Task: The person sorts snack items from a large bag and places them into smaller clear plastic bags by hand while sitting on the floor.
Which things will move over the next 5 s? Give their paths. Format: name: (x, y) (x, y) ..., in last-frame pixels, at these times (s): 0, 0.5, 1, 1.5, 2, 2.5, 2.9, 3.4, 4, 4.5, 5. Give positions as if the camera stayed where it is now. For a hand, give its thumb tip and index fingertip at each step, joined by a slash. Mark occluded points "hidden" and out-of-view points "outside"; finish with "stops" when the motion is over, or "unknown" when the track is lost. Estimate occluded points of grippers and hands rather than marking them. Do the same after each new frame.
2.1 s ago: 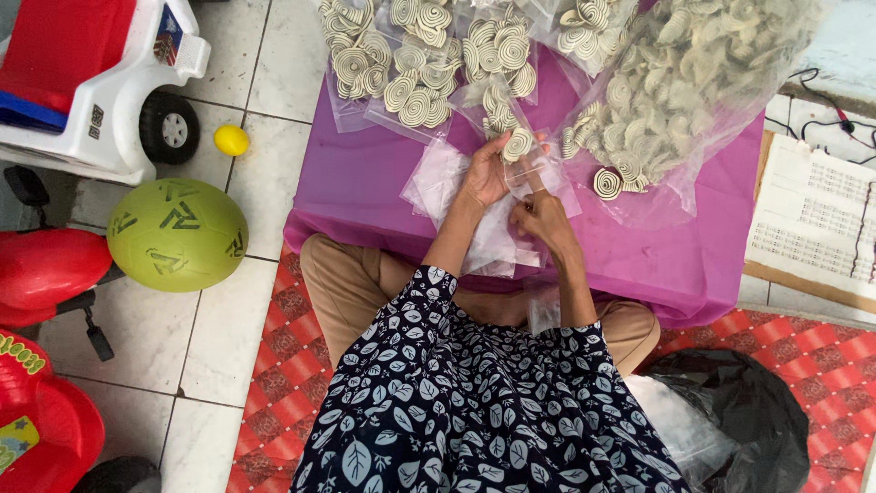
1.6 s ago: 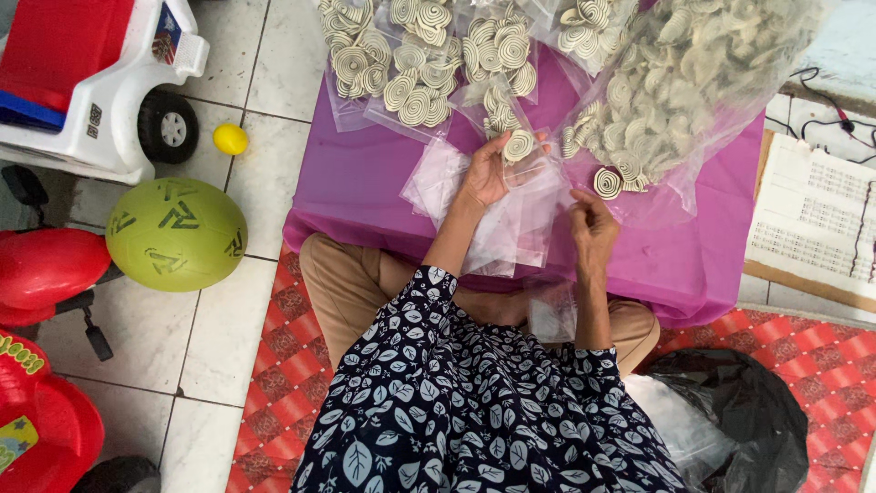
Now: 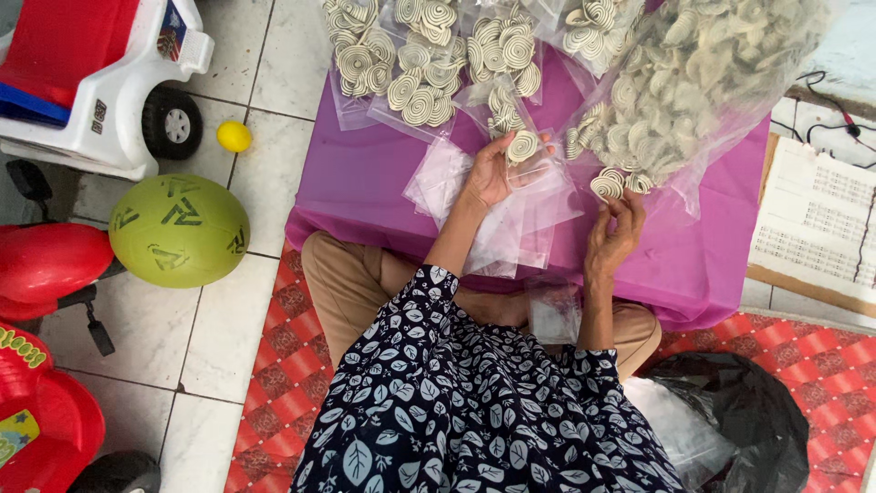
pale spiral cracker: (606, 188) (560, 205) (531, 190) (520, 180) (513, 170) stops
dark-striped spiral cracker: (612, 178) (612, 178) (612, 178) (612, 178) (612, 178) (612, 178) (612, 178) (612, 178) (601, 172) (598, 168) (600, 163)
right hand: (606, 204)/(607, 197) (563, 220)/(565, 211) (538, 204)/(542, 194) (532, 220)/(535, 191) (518, 215)/(520, 177) (517, 209)/(517, 173) (512, 204)/(514, 173) (574, 214)/(573, 190) (593, 185)/(611, 168) (587, 179)/(608, 169) (577, 171)/(604, 166)

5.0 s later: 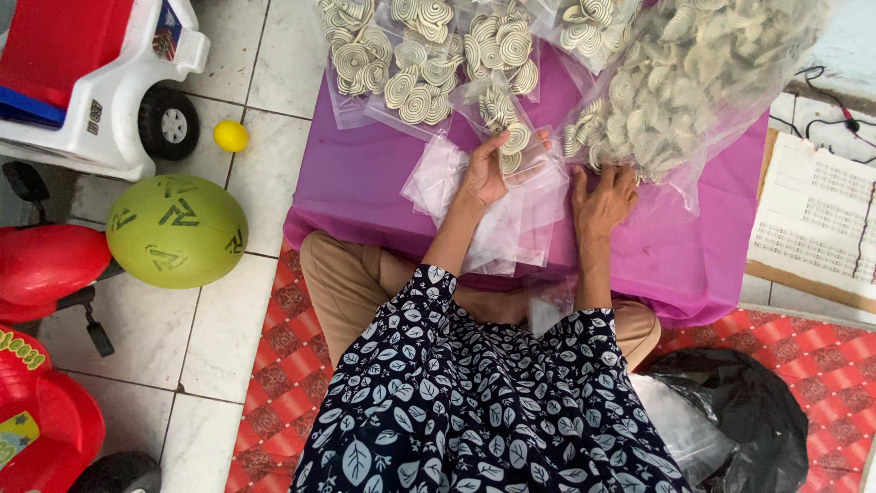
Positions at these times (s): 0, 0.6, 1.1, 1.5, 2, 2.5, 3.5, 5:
dark-striped spiral cracker: (598, 160) (599, 165) (600, 166) (597, 180) (566, 204) (541, 199) (533, 198) (531, 168)
right hand: (575, 169)/(602, 163) (606, 173)/(612, 166) (615, 177)/(613, 168) (610, 187)/(612, 178) (577, 210)/(583, 205) (551, 203)/(551, 198) (554, 200)/(552, 193) (525, 215)/(532, 192)

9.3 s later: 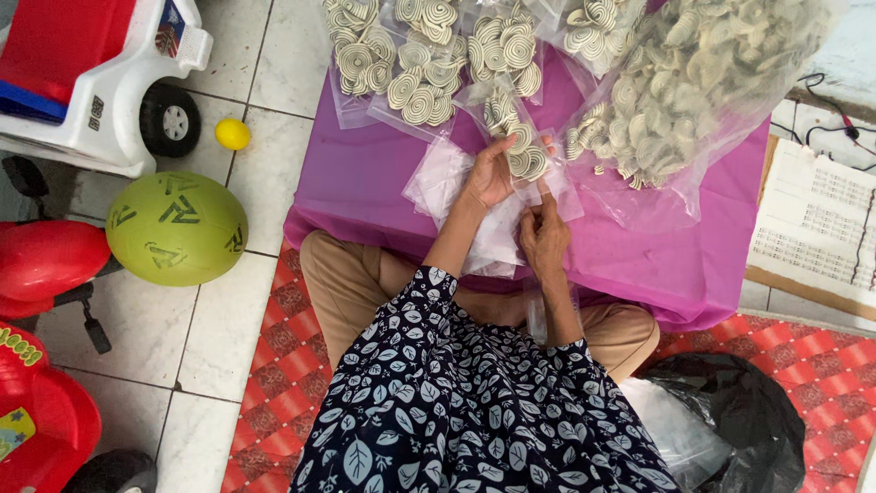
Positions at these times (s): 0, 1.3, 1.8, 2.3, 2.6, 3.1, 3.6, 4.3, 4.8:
right hand: (529, 211)/(543, 183) (527, 212)/(540, 186) (528, 211)/(539, 184) (529, 212)/(539, 185) (541, 211)/(549, 187) (582, 208)/(587, 182) (597, 165)/(621, 165) (598, 189)/(599, 172) (627, 198)/(637, 179)

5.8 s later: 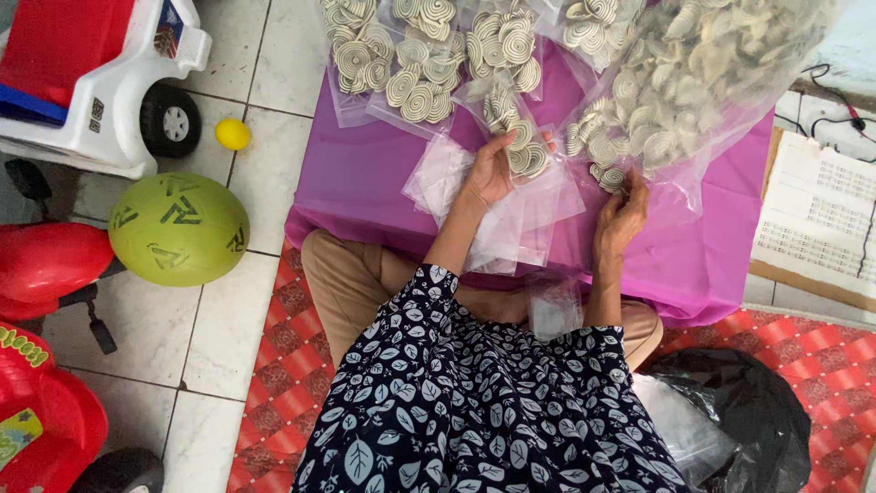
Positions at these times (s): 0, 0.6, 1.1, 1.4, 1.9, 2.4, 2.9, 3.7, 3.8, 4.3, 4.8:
small spiral cracker fragment: (597, 171) (597, 171) (597, 171) (597, 171) hidden hidden hidden hidden hidden (616, 171) (614, 172)
right hand: (619, 196)/(631, 169) (624, 193)/(639, 176) (623, 188)/(630, 163) (593, 184)/(613, 165) (610, 185)/(608, 168) (607, 192)/(625, 164) (601, 183)/(625, 166) (613, 185)/(623, 169) (614, 184)/(623, 168) (620, 185)/(631, 174) (602, 192)/(618, 180)

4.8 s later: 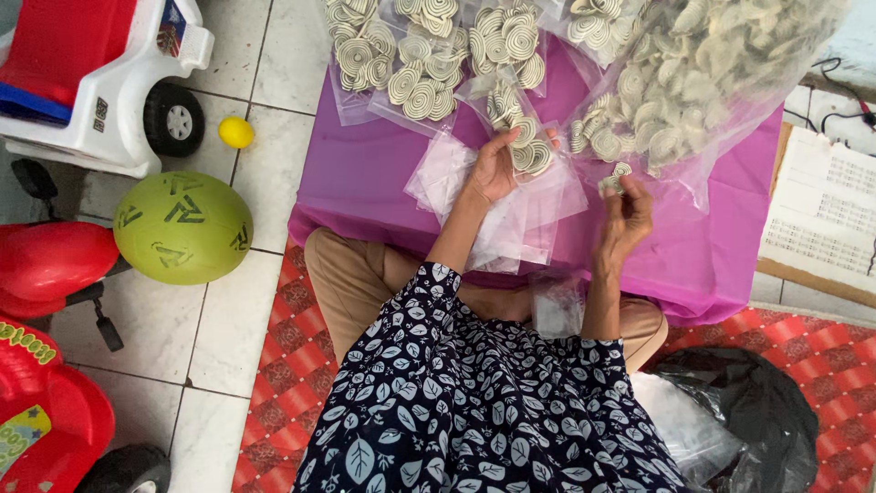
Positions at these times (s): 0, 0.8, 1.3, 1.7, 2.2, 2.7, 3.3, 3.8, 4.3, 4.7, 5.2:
broken spiral cracker: (610, 186) (550, 190) (552, 189) (550, 181) (540, 181) (537, 172) (537, 172) (528, 162) stops
right hand: (607, 190)/(623, 178) (549, 193)/(561, 181) (550, 192)/(560, 182) (551, 185)/(559, 182) (547, 188)/(549, 179) (551, 185)/(556, 180) (562, 192)/(565, 179) (529, 205)/(550, 166) (533, 209)/(546, 177) (541, 208)/(554, 176) (591, 201)/(603, 179)

